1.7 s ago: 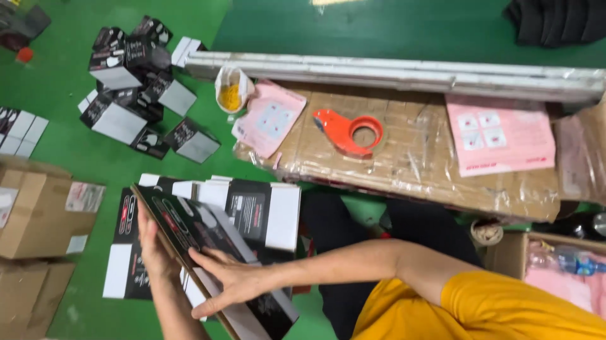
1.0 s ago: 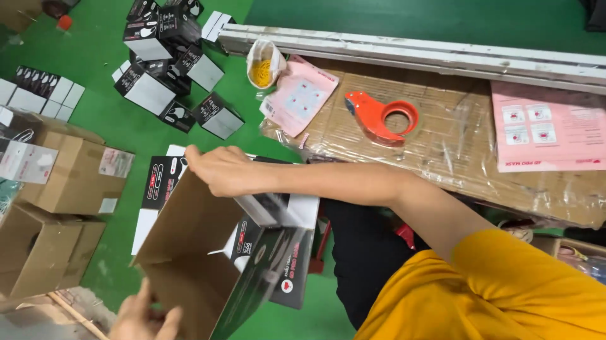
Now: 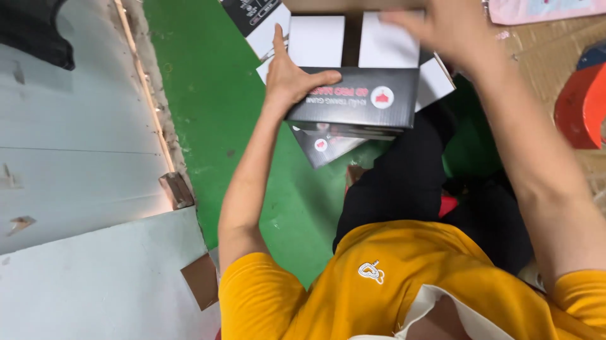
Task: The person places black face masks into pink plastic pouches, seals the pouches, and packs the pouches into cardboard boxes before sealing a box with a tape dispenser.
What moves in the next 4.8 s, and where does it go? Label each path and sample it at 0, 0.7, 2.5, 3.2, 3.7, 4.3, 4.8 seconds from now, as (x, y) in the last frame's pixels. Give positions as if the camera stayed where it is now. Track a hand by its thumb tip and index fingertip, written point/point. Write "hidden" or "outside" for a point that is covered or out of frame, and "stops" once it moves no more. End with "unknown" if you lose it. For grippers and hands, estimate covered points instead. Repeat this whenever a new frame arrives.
black printed cardboard box: (350, 71) (349, 63) (372, 89) (359, 73) (341, 57) (336, 41) (314, 39)
orange tape dispenser: (582, 99) (582, 99) (344, 57) hidden hidden (406, 25) (382, 25)
left hand: (332, 77)/(270, 24) (302, 54)/(278, 24) (280, 44)/(303, 41) (291, 75)/(284, 57) (285, 58)/(274, 38) (321, 100)/(315, 33) (318, 110)/(296, 34)

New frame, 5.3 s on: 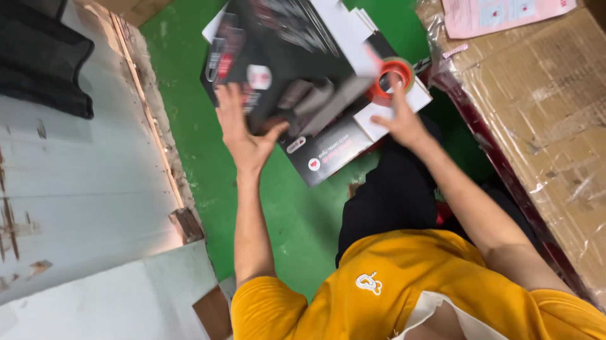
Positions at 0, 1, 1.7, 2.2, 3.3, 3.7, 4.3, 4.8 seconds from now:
black printed cardboard box: (289, 66) (287, 93) (410, 109) stops
orange tape dispenser: (388, 80) (397, 61) stops
bunch of black face masks: hidden outside hidden hidden (598, 137) outside outside outside
pink plastic pouch: (507, 13) (507, 13) (507, 13) (507, 13) (507, 13) (507, 13) outside outside
left hand: (293, 126)/(250, 83) (322, 138)/(321, 120) (476, 181)/(487, 174) outside (587, 178)/outside outside (560, 23)/outside (591, 142)/outside
right hand: (375, 111)/(392, 65) (329, 34)/(330, 7) outside unknown

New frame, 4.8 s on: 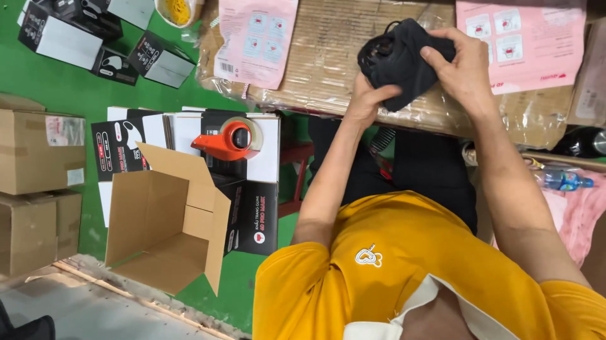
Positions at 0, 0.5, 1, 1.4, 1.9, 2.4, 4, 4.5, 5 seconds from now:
bunch of black face masks: (402, 62) (412, 97) outside outside outside (569, 99) hidden hidden hidden
pink plastic pouch: (523, 42) (523, 42) (543, 41) (566, 26) (596, 30) (562, 102) (404, 82) (316, 33) (311, 38)
left hand: (387, 81)/(393, 56) (403, 106)/(409, 96) (553, 71)/(563, 62) (564, 76)/(575, 61) (580, 48)/(586, 22) (558, 115)/(581, 51) (376, 28)/(373, 56) outside (463, 13)/outside
right hand: (426, 52)/(431, 37) (407, 99)/(453, 29) outside (605, 134)/outside outside (571, 126)/(578, 102) (504, 91)/(566, 12) unknown

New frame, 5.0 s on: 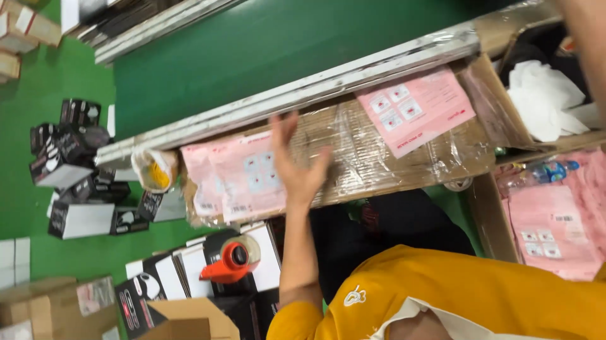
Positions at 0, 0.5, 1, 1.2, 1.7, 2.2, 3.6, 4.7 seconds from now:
bunch of black face masks: hidden (351, 172) (344, 176) (336, 171) (369, 135) (334, 161) (480, 132) hidden
pink plastic pouch: (415, 110) (415, 110) (415, 110) (415, 110) (415, 110) (415, 110) (406, 133) (406, 164)
left hand: (329, 145)/(273, 115) (348, 183)/(322, 146) (353, 186)/(318, 153) (344, 183)/(307, 156) (299, 171)/(307, 148) (348, 169)/(323, 147) (439, 137)/(435, 133) (403, 163)/(404, 139)
right hand: (432, 36)/(407, 13) (374, 195)/(360, 126) (347, 186)/(350, 162) (364, 172)/(361, 150) (376, 136)/(372, 122) (356, 157)/(362, 114) (462, 140)/(467, 129) (427, 173)/(420, 169)

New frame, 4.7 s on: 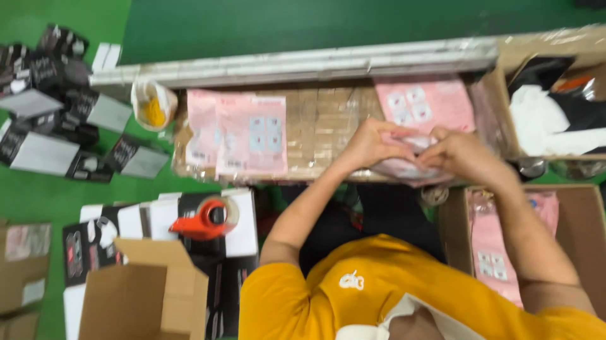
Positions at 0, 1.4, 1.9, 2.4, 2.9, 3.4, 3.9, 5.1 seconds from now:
bunch of black face masks: hidden hidden hidden (411, 110) (365, 158) (370, 172) (368, 153) (366, 170)
pink plastic pouch: (412, 159) (292, 157) (274, 148) stops
left hand: (410, 157)/(414, 136) (321, 164)/(312, 143) (308, 159)/(296, 139) (389, 144)/(334, 69) (368, 175)/(339, 135) (365, 193)/(339, 143) (359, 176)/(336, 140) (360, 178)/(357, 158)
right hand: (427, 174)/(421, 170) (321, 139)/(320, 130) unknown

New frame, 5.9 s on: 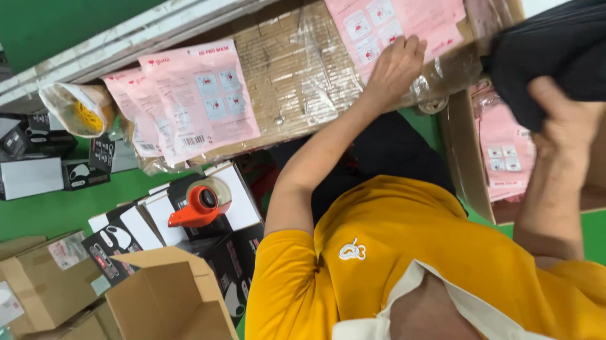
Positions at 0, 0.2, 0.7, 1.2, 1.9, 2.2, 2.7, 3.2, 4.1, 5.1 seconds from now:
bunch of black face masks: (549, 61) (476, 50) (424, 27) (435, 41) hidden hidden hidden hidden hidden hidden
bunch of black face masks: hidden hidden outside outside outside outside outside outside (308, 69) (465, 71)
pink plastic pouch: (393, 33) (383, 20) (390, 33) (407, 67) (391, 76) (310, 90) (230, 84) (214, 94) stops
left hand: (407, 48)/(413, 41) (424, 66)/(430, 40) (414, 31)/outside (415, 80)/(417, 27) (398, 56)/(392, 54) (272, 62)/(281, 57) (275, 93)/(251, 73) (280, 68)/(243, 40) (333, 102)/(260, 54) (278, 118)/(242, 72)
right hand: (526, 82)/(550, 45) (459, 69)/(484, 35) (440, 46)/(445, 7) (445, 65)/(432, 33) (416, 49)/(428, 47) (350, 49)/(359, 47) outside outside (317, 75)/(324, 51) (369, 52)/(364, 26)

